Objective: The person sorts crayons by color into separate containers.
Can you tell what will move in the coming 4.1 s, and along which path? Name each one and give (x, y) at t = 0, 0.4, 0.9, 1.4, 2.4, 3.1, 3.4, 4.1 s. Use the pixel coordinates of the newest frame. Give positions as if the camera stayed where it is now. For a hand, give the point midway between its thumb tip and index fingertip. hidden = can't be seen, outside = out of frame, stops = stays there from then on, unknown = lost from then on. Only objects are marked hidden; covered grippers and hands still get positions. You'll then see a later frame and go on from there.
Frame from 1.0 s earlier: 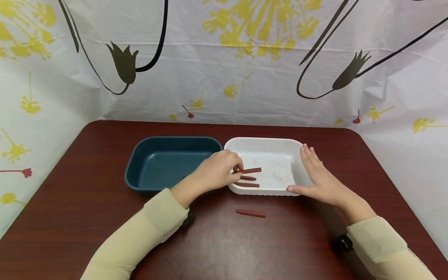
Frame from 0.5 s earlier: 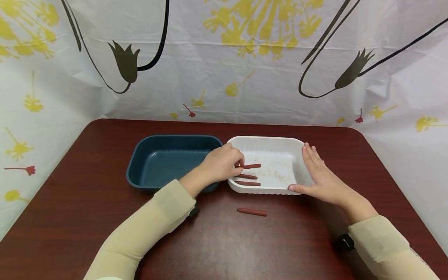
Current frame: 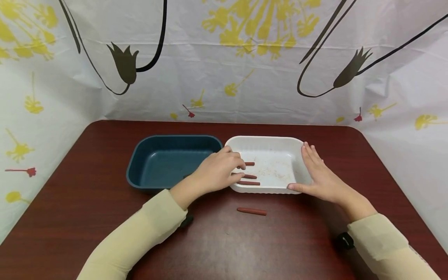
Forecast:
red-brown crayon: (252, 211) (252, 211) (252, 211) (255, 212) (252, 219) (252, 204) (249, 187) (247, 163)
left hand: (248, 174) (250, 189) (253, 209) (258, 217) (249, 220) (249, 204) (247, 189) (247, 168)

